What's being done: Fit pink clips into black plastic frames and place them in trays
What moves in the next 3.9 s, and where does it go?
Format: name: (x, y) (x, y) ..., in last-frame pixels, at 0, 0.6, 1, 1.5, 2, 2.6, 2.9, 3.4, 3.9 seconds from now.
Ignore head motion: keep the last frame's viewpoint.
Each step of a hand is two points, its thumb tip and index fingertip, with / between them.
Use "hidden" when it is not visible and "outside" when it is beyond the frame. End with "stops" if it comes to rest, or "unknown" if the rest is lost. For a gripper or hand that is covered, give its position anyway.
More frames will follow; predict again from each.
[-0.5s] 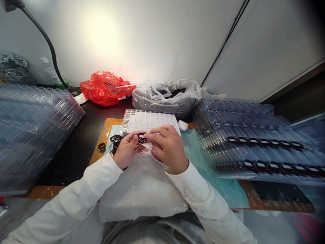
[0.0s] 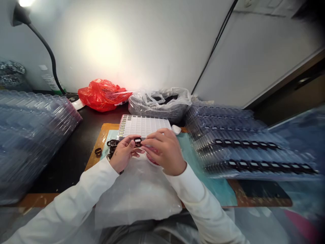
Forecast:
black plastic frame: (138, 142) (186, 146) (306, 147) (283, 147) stops
black plastic frame: hidden hidden hidden hidden hidden hidden (123, 147) (123, 125) (112, 123)
left hand: (135, 139)/(139, 137) (130, 133)/(139, 136) (128, 131)/(136, 137) (129, 132)/(133, 139) (112, 132)/(118, 137) (99, 128)/(106, 134) (104, 129)/(112, 132) (122, 132)/(122, 123) (110, 124)/(112, 116)
right hand: (144, 145)/(143, 144) (202, 155)/(194, 155) (322, 152)/(314, 153) (318, 144)/(306, 149) (281, 133)/(275, 126) (124, 154)/(127, 154) (126, 149)/(126, 151) (125, 124)/(127, 127) (128, 119)/(129, 119)

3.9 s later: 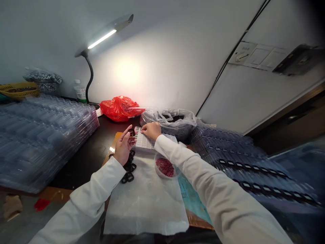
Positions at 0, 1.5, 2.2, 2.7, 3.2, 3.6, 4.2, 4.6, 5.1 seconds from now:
black plastic frame: (131, 132) (150, 147) (151, 148) (152, 149) (150, 148) stops
left hand: (130, 133)/(131, 126) (148, 146)/(150, 140) (150, 148)/(152, 141) (150, 149)/(152, 142) (149, 147)/(150, 140) stops
right hand: (141, 131)/(142, 131) (155, 146)/(152, 147) (155, 146)/(154, 148) (156, 145)/(154, 147) (155, 149)/(150, 146) (154, 150)/(149, 145) (154, 151)/(148, 145) (168, 164)/(165, 165) (167, 165)/(164, 166)

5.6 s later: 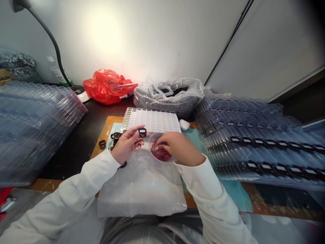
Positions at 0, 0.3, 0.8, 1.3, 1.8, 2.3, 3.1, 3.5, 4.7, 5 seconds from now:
black plastic frame: (143, 132) (143, 133) (146, 136) (145, 135) (146, 136) (146, 137) (145, 135) (149, 140) (230, 122) (227, 122)
small pink clip: hidden (156, 141) (149, 132) (148, 134) hidden hidden hidden hidden hidden hidden
left hand: (140, 132)/(144, 126) (141, 133)/(144, 127) (143, 136)/(147, 130) (142, 135)/(146, 129) (142, 136)/(147, 129) (142, 136)/(147, 129) (142, 135)/(145, 130) (147, 138)/(148, 132) (136, 132)/(139, 130) (112, 123)/(114, 122)
right hand: (162, 144)/(156, 145) (161, 140)/(157, 142) (151, 133)/(149, 133) (151, 134)/(150, 134) (151, 134)/(149, 135) (150, 135)/(146, 135) (146, 142)/(145, 140) (159, 144)/(153, 146) (241, 122)/(235, 122) (193, 144)/(188, 140)

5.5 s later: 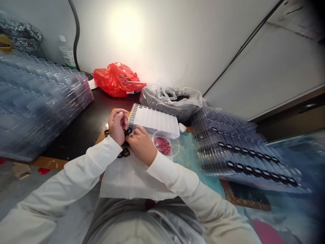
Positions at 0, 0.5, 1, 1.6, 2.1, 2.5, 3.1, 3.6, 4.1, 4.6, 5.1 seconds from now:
black plastic frame: hidden (138, 136) (133, 112) (121, 107) (144, 123) (144, 123) (142, 121) (144, 123) (145, 123) (146, 124) (147, 127)
left hand: (123, 113)/(126, 114) (132, 116)/(134, 118) (129, 109)/(132, 105) (118, 105)/(121, 102) (141, 120)/(145, 117) (142, 121)/(145, 118) (140, 119)/(143, 116) (141, 120)/(144, 117) (142, 121)/(145, 119) (144, 122)/(146, 120) (145, 124)/(148, 123)
right hand: (128, 141)/(128, 143) (140, 135)/(138, 137) (142, 117)/(139, 114) (132, 122)/(134, 121) (147, 120)/(148, 121) (147, 120)/(147, 122) (146, 121)/(144, 122) (156, 129)/(150, 122) (158, 144)/(156, 144) (160, 142)/(161, 142) (165, 138)/(162, 138)

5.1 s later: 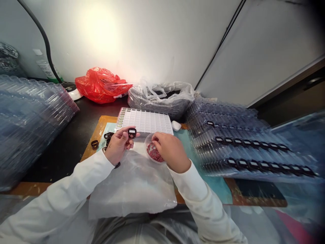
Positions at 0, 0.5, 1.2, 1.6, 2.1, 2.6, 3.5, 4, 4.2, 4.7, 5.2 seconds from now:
black plastic frame: (132, 133) (139, 142) (140, 143) (140, 143) (141, 143) (137, 139) (135, 137) (201, 127) (227, 123) (221, 124) (218, 125)
small pink clip: (152, 141) (140, 138) hidden hidden hidden hidden hidden hidden hidden hidden hidden
left hand: (127, 131)/(134, 128) (135, 141)/(142, 136) (139, 143)/(143, 137) (140, 143)/(142, 137) (140, 143)/(142, 137) (134, 139)/(139, 134) (134, 139)/(136, 134) (133, 139)/(138, 129) (132, 138)/(139, 130) (128, 132)/(135, 130) (101, 121)/(108, 128)
right hand: (156, 141)/(152, 141) (145, 139)/(141, 141) (145, 142)/(140, 143) (143, 142)/(139, 143) (142, 142)/(140, 143) (147, 139)/(140, 134) (137, 145)/(138, 145) (216, 129)/(216, 129) (234, 125)/(233, 125) (229, 125)/(226, 126) (141, 156)/(141, 157)

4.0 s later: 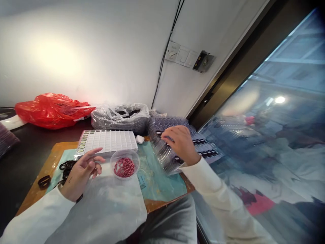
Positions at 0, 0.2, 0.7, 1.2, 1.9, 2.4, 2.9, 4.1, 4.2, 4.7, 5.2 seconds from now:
black plastic frame: (155, 137) (170, 132) (168, 133) stops
black plastic frame: hidden hidden hidden hidden (84, 166) (87, 152) (54, 142) (91, 155) (91, 156) (94, 156) (95, 155)
left hand: (94, 160)/(101, 149) (94, 160)/(102, 150) (89, 155)/(98, 151) (56, 149)/(65, 155) (59, 149)/(68, 154) (78, 149)/(90, 143) (48, 145)/(59, 133) (84, 155)/(97, 154) (85, 155)/(97, 156) (89, 155)/(98, 158) (89, 155)/(100, 152)
right hand: (161, 137)/(161, 137) (173, 132)/(173, 133) (172, 133)/(171, 134) (105, 175)/(104, 177) (86, 169)/(84, 164) (87, 151)/(89, 148) (84, 151)/(82, 150) (96, 151)/(90, 152) (96, 152)/(90, 154) (100, 151)/(93, 154) (98, 153)/(93, 154)

